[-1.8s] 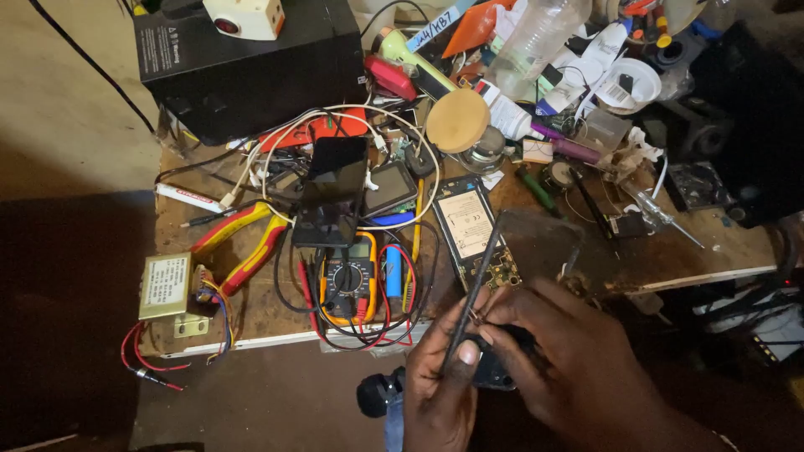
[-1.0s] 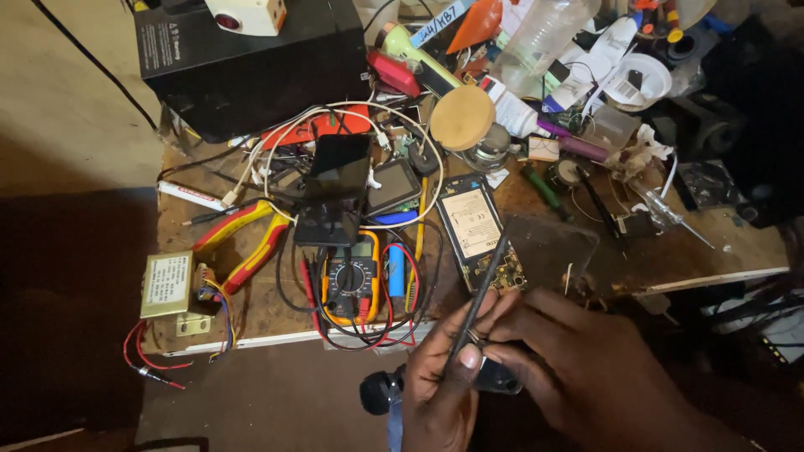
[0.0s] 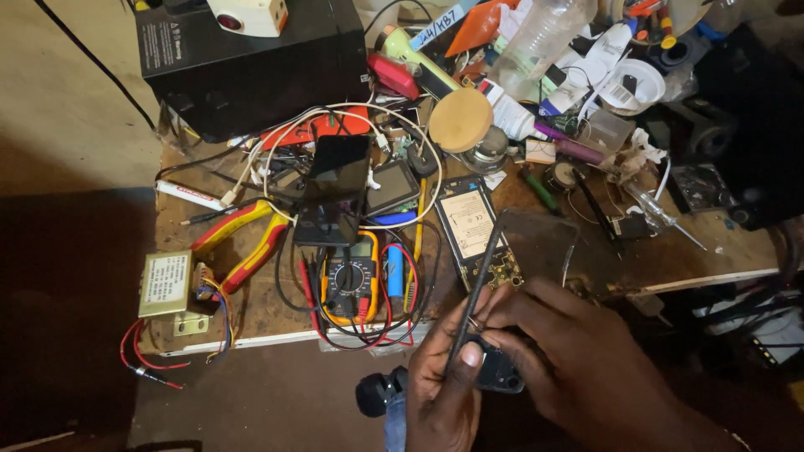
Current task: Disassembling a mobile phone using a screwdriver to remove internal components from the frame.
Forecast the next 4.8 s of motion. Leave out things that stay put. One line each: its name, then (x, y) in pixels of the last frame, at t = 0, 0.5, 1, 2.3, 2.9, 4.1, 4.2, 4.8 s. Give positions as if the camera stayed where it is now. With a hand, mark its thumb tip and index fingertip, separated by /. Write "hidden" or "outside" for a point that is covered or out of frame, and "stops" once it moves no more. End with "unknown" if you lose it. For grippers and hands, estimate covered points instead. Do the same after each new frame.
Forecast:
black phone frame with camera cover: (516, 301) (516, 303) (516, 302) (520, 303) (522, 315) (528, 322) stops
small metal blade: (477, 325) (477, 333) (474, 340) (484, 322) (485, 331) (485, 343) (484, 340) (486, 332)
left hand: (476, 349)/(484, 290) (472, 353)/(485, 295) (472, 351)/(487, 289) (486, 360)/(495, 291) (484, 361)/(488, 314) (493, 358)/(500, 300) stops
right hand: (491, 337)/(482, 327) (492, 344)/(486, 335) (488, 357)/(479, 336) (505, 338)/(499, 322) (503, 342)/(501, 323) (503, 357)/(493, 338) (503, 356)/(492, 333) (505, 346)/(502, 334)

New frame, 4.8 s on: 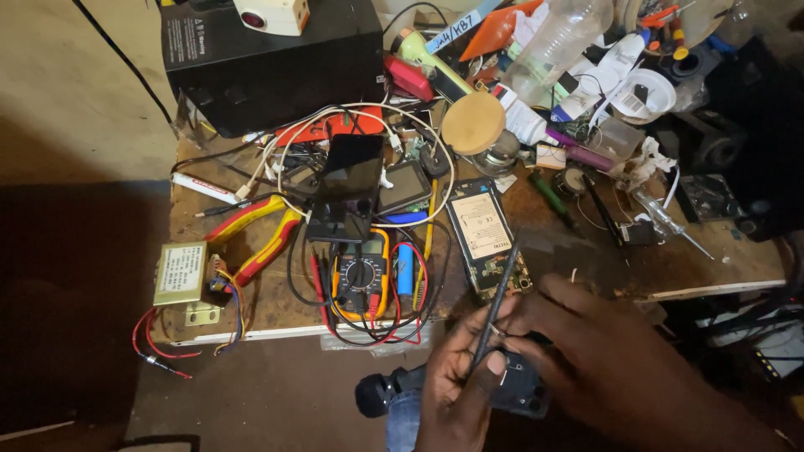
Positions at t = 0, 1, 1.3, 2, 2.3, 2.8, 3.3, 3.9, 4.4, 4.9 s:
black phone frame with camera cover: (538, 326) (543, 323) (542, 324) (541, 325) (543, 326) (542, 324) (539, 321) (540, 322) (535, 314) (535, 309)
small metal blade: (496, 333) (501, 355) (497, 360) (496, 351) (499, 347) (501, 351) (495, 351) (500, 344) (515, 330) (509, 333)
left hand: (501, 356)/(509, 299) (507, 363)/(517, 301) (503, 364)/(515, 303) (505, 362)/(514, 300) (504, 361)/(512, 301) (506, 363)/(515, 298) (502, 361)/(513, 296) (504, 363)/(510, 297) (503, 359)/(513, 285) (509, 353)/(501, 272)
right hand: (515, 346)/(512, 335) (518, 366)/(514, 354) (513, 373)/(512, 360) (512, 364)/(507, 352) (518, 357)/(509, 351) (519, 363)/(511, 355) (513, 360)/(511, 350) (517, 354)/(520, 350) (508, 358)/(513, 336) (510, 353)/(504, 345)

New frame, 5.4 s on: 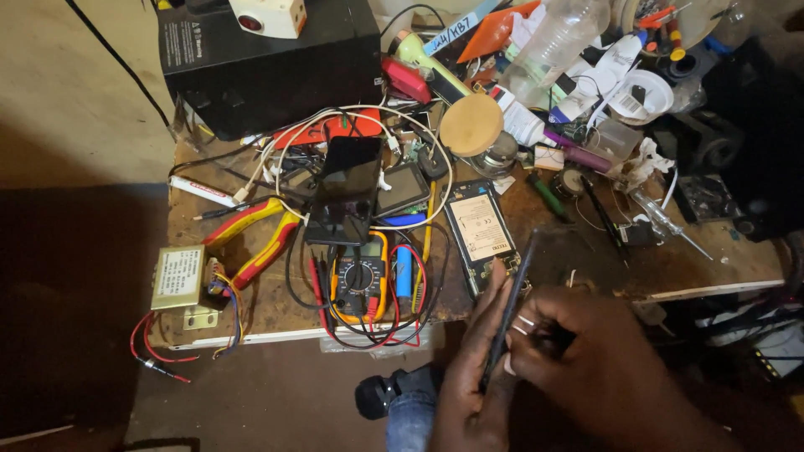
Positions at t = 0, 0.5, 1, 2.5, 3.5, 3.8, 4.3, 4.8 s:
black phone frame with camera cover: (533, 316) (502, 308) (456, 295) (464, 323) (485, 361) (480, 368) (502, 371) (503, 378)
small metal blade: (524, 326) hidden hidden hidden hidden hidden (477, 367) (482, 352)
left hand: (517, 354)/(511, 280) (473, 351)/(475, 294) (426, 338)/(441, 303) (411, 324)/(451, 357) (439, 331)/(475, 347) (425, 331)/(485, 298) (454, 333)/(478, 367) (456, 336)/(484, 344)
right hand: (518, 349)/(528, 354) (597, 255)/(621, 309) (510, 349)/(531, 319) (508, 397)/(486, 380) (521, 341)/(512, 274) (554, 299)/(555, 264) (496, 383)/(477, 364) (505, 374)/(497, 359)

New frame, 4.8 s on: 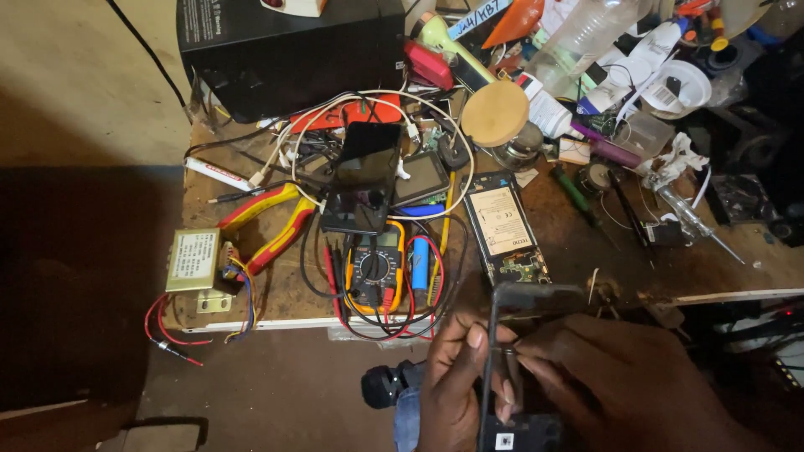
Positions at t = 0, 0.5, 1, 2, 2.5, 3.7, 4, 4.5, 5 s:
black phone frame with camera cover: (528, 374) (528, 379) (525, 382) (517, 377) (525, 384) (525, 381) (511, 366) (460, 350) (473, 345)
small metal blade: (506, 347) (510, 342) (507, 347) (499, 374) (501, 344) (501, 367) hidden hidden hidden
left hand: (480, 329)/(507, 338) (481, 340)/(501, 351) (478, 344)/(506, 348) (475, 332)/(503, 344) (476, 337)/(496, 345) (476, 333)/(498, 341) (461, 321)/(486, 330) (429, 304)/(451, 312) (411, 307)/(444, 310)
right hand: (531, 370)/(522, 355) (540, 367)/(523, 346) (536, 371)/(529, 364) (518, 404)/(511, 384) (525, 369)/(524, 361) (527, 384)/(519, 373) (607, 270)/(604, 263) (611, 220)/(615, 222) (490, 296)/(507, 219)

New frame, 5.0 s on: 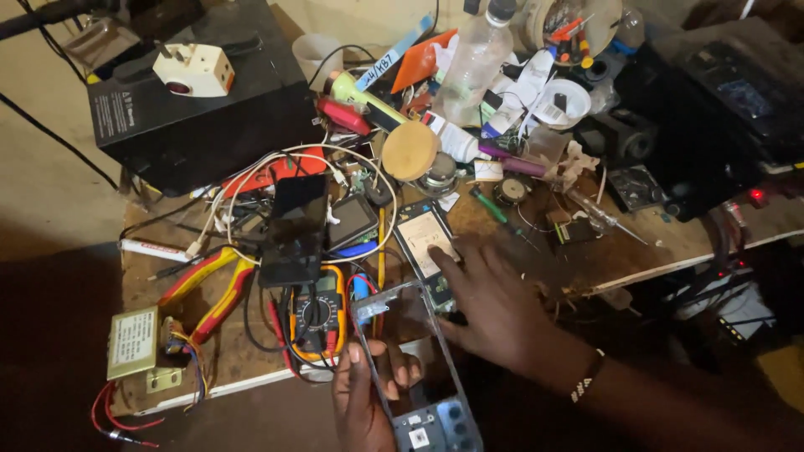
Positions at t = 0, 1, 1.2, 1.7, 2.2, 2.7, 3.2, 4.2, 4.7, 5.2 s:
black phone frame with camera cover: (415, 375) (454, 370) (456, 368) (457, 369) (457, 332) (460, 325) (450, 330) (450, 342) stops
opened phone with white battery: (435, 256) (448, 225) stops
green-handled screwdriver: (492, 208) (492, 208) (498, 202) (467, 329) (462, 316) (484, 260) (442, 251) (442, 283) stops
left hand: (352, 350)/(384, 347) (396, 330)/(427, 333) (402, 326)/(430, 329) (405, 332)/(427, 349) (441, 349)/(444, 337) (427, 337)/(449, 338) (425, 353)/(435, 347) (421, 351)/(433, 356) (429, 358)/(429, 354) (431, 352)/(429, 353)
right hand: (432, 322)/(433, 250) (507, 222)/(506, 220) (521, 226)/(516, 224) (477, 326)/(419, 296) (462, 310)/(430, 273) (450, 274)/(439, 287) (425, 277)/(414, 280) (424, 299)/(417, 298) (419, 301)/(413, 302) (422, 311)/(418, 307)

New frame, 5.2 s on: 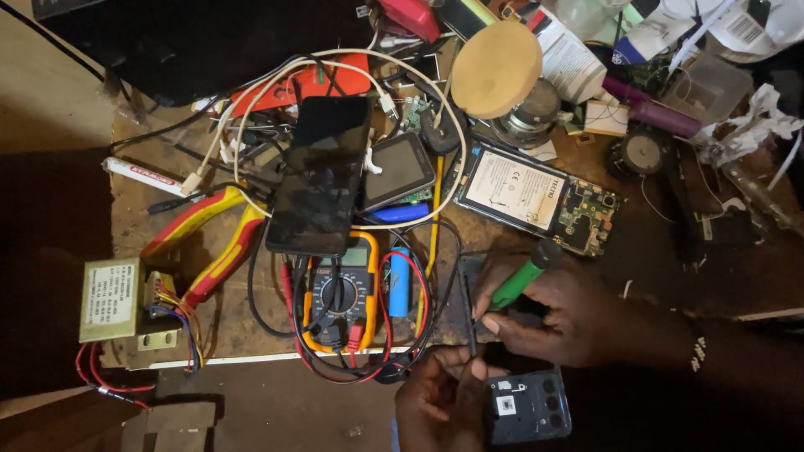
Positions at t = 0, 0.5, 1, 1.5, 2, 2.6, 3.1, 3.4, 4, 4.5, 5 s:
green-handled screwdriver: (515, 285) (510, 284) (510, 290) (513, 281) (509, 299) (517, 282) (511, 293) (513, 280) (512, 287) (528, 305) (526, 298)
right hand: (486, 324)/(480, 318) (483, 324)/(477, 316) (482, 332)/(475, 326) (484, 323)/(477, 317) (482, 342)/(478, 336) (486, 326)/(478, 319) (481, 337)/(478, 329) (483, 325)/(476, 317) (483, 330)/(475, 322) (483, 344)/(484, 347) (493, 342)/(482, 334)

